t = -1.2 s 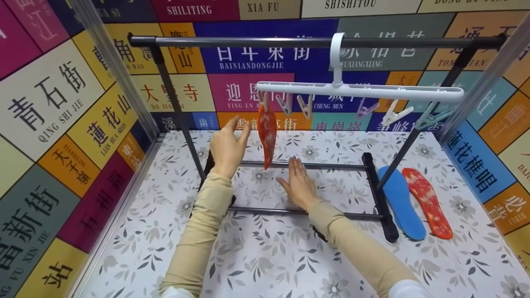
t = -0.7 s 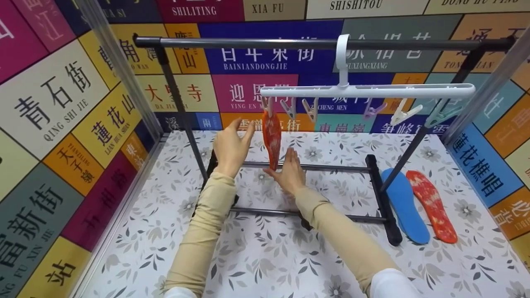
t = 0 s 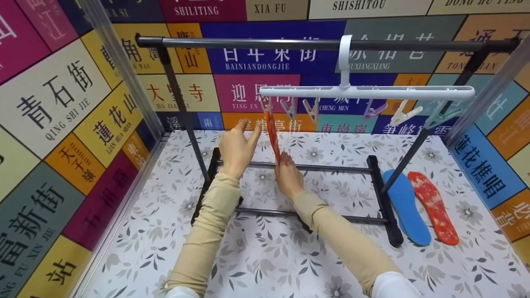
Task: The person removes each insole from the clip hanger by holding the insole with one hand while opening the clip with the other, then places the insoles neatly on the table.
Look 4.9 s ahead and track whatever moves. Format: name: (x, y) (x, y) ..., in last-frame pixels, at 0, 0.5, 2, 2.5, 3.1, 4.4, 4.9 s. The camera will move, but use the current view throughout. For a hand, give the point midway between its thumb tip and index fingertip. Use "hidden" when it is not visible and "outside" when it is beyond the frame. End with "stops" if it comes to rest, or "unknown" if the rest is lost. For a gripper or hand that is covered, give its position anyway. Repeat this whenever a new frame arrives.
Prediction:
red patterned insole with grey underside: (273, 138) (273, 152) (285, 172) (299, 191) (336, 219) (433, 226) (445, 207)
white clip hanger: (359, 92) (357, 87) (350, 88) (347, 87) (345, 88) (327, 92) (327, 92)
left hand: (260, 118) (268, 115) (270, 120) (267, 119) (267, 121) (269, 163) (263, 177)
right hand: (285, 154) (286, 165) (303, 197) (328, 211) (368, 239) (446, 247) (457, 227)

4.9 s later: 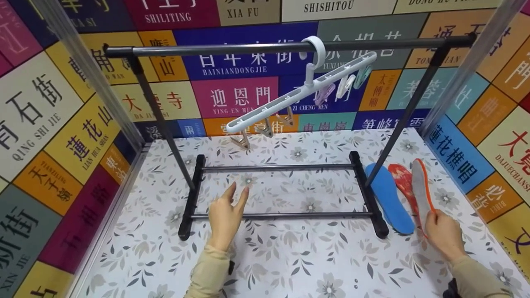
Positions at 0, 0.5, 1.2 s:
red patterned insole with grey underside: (423, 195) (417, 180) (418, 176)
left hand: (248, 181) (245, 193) (245, 197)
right hand: (435, 213) (434, 194) (438, 188)

